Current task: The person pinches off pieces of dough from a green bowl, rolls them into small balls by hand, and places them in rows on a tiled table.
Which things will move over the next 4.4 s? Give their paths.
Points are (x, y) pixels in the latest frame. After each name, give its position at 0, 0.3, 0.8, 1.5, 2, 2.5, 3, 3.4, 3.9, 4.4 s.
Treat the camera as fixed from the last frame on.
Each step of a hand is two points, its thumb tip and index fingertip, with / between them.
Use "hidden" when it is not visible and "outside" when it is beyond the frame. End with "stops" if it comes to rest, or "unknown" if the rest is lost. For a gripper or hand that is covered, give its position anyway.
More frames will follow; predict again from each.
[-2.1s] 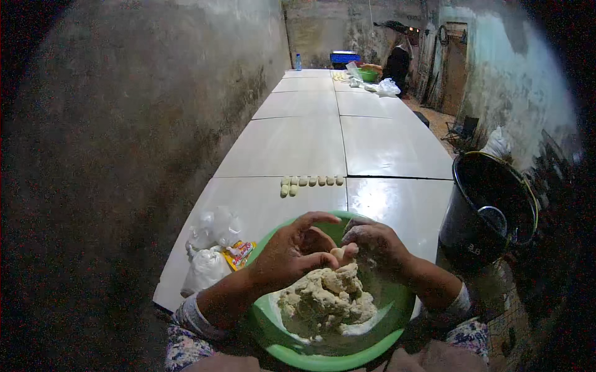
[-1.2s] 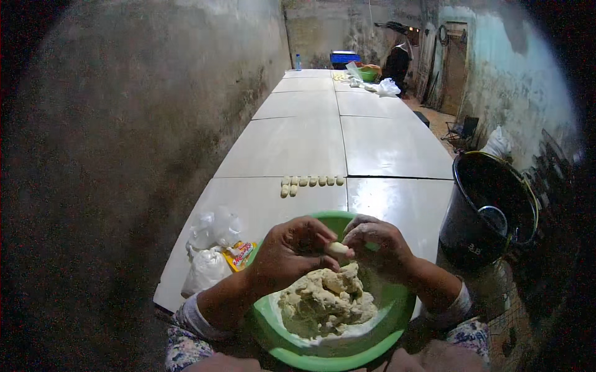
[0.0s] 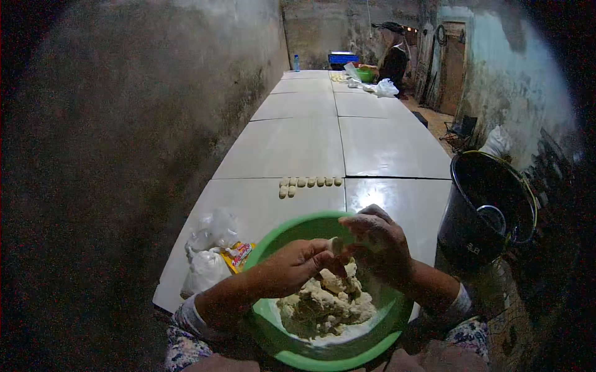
left hand: (331, 254)/(343, 257) (333, 250)/(342, 259) (333, 250)/(347, 257) (331, 252)/(340, 249) (332, 256)/(343, 257) (336, 259)/(345, 263) (335, 265)/(347, 263) (333, 256)/(343, 243) (332, 251)/(343, 252) (330, 250)/(339, 240)
right hand: (345, 246)/(346, 223) (342, 252)/(344, 241) (341, 265)/(335, 244) (339, 264)/(331, 246) (338, 271)/(333, 243) (338, 263)/(340, 253) (341, 265)/(337, 249) (341, 254)/(339, 235) (344, 246)/(338, 234) (341, 244)/(347, 226)

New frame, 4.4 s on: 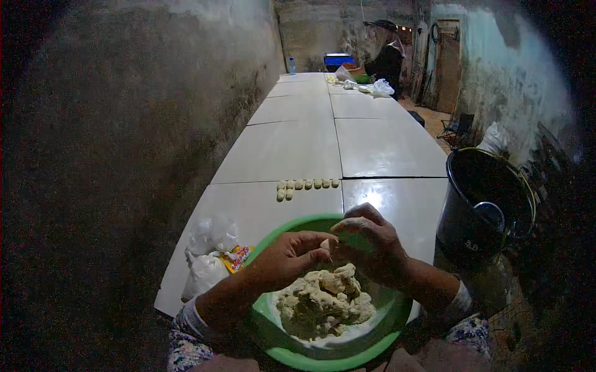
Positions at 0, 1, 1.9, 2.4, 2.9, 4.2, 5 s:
left hand: (327, 251)/(336, 241) (329, 255)/(339, 248) (324, 252)/(334, 270) (330, 253)/(331, 257) (336, 256)/(331, 272) (331, 262)/(329, 259) (332, 255)/(332, 273)
right hand: (339, 244)/(344, 227) (338, 265)/(330, 246) (337, 267)/(328, 249) (342, 241)/(334, 239) (337, 266)/(326, 243) (342, 259)/(336, 248) (339, 261)/(330, 250)

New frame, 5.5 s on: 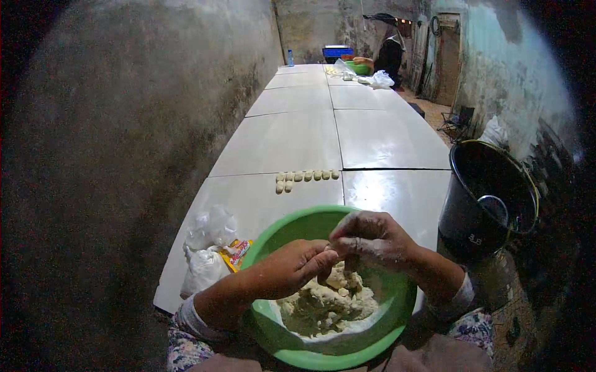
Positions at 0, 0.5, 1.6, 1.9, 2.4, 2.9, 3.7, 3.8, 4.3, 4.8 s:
small dough ball: (332, 247) (326, 226) (325, 238) (325, 241) hidden hidden (327, 236) (330, 234) (346, 181) (315, 179)
left hand: (334, 254)/(330, 266) (322, 229)/(335, 242) (330, 242)/(338, 240) (333, 246)/(337, 245) (329, 240)/(334, 247) (325, 236)/(330, 243) (324, 248)/(333, 240) (326, 245)/(336, 239) (277, 246)/(276, 224) (269, 244)/(281, 224)
right hand: (343, 241)/(333, 236) (345, 256)/(337, 189) (337, 250)/(329, 233) (338, 250)/(330, 233) (341, 258)/(328, 230) (340, 249)/(331, 224) (344, 245)/(332, 224) (349, 243)/(336, 227) (353, 179)/(353, 170) (316, 172)/(316, 168)

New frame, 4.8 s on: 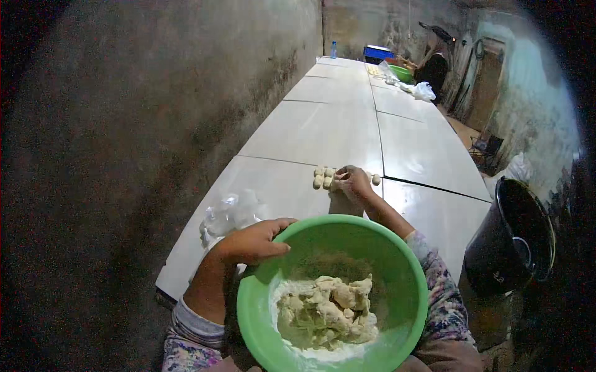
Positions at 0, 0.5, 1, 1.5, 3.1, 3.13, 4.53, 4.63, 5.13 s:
small dough ball: (336, 183) (321, 187) stops
left hand: (287, 248)/(302, 228) (272, 250)/(285, 229) (273, 253)/(282, 230) (269, 251)/(284, 232) (352, 278)/(366, 240) (351, 282)/(367, 240) (339, 301)/(336, 288) (337, 305)/(340, 293) (344, 279)/(341, 254)
right hand: (336, 176)/(337, 171) (321, 184)/(321, 176) (317, 187)/(321, 181) (341, 173)/(335, 166) (345, 277)/(336, 271) (348, 279)/(338, 268) (371, 248)/(360, 236) (371, 245)/(363, 239) (361, 264)/(350, 244)

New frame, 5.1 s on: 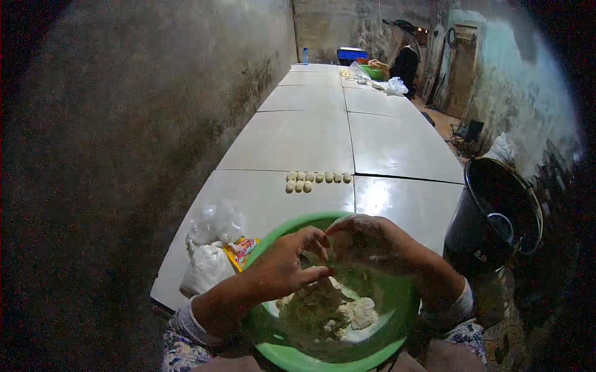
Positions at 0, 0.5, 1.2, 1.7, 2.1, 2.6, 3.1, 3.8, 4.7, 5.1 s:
small piece of dough: hidden hidden hidden (326, 251) (323, 244) (324, 249) (331, 252) (316, 240) (326, 253) (316, 240)
left hand: (329, 270)/(326, 246) (326, 263)/(320, 248) (327, 262)/(322, 250) (323, 255)/(323, 247) (325, 248)/(326, 241) (322, 254)/(314, 250) (322, 255)/(322, 247) (318, 245)/(321, 236) (325, 261)/(333, 245) (319, 242)/(331, 239)
right hand: (344, 254)/(332, 236) (339, 245)/(330, 235) (339, 252)/(325, 246) (336, 248)/(336, 243) (338, 241)/(333, 237) (333, 259)/(321, 237) (340, 250)/(331, 238) (338, 262)/(330, 237) (339, 256)/(336, 248) (337, 255)/(334, 242)

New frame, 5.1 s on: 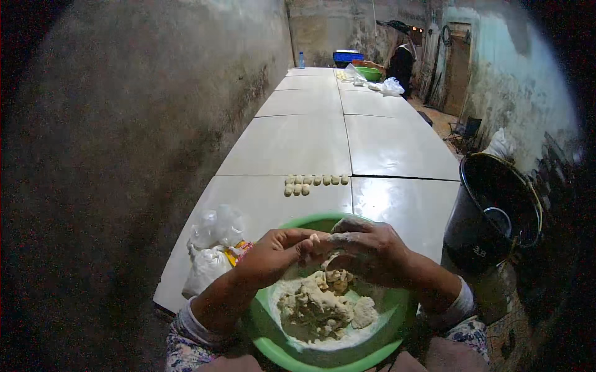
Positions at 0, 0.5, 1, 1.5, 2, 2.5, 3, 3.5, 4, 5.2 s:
small piece of dough: (315, 240) (318, 249) (326, 256) (323, 245) (324, 248) (324, 251) (325, 254) (330, 251) (324, 247) (322, 262)
left hand: (317, 242)/(329, 239) (322, 256)/(332, 257) (325, 255)/(332, 243) (321, 248)/(323, 220) (317, 248)/(319, 237) (322, 253)/(329, 246) (324, 252)/(334, 247) (327, 254)/(336, 250) (322, 249)/(332, 229) (325, 265)/(336, 265)
right hand: (335, 255)/(331, 242) (338, 259)/(326, 241) (337, 264)/(334, 251) (339, 263)/(329, 244) (334, 253)/(326, 234) (338, 255)/(338, 250) (342, 259)/(333, 243) (350, 228)/(354, 225) (357, 263)/(347, 252) (340, 268)/(332, 254)

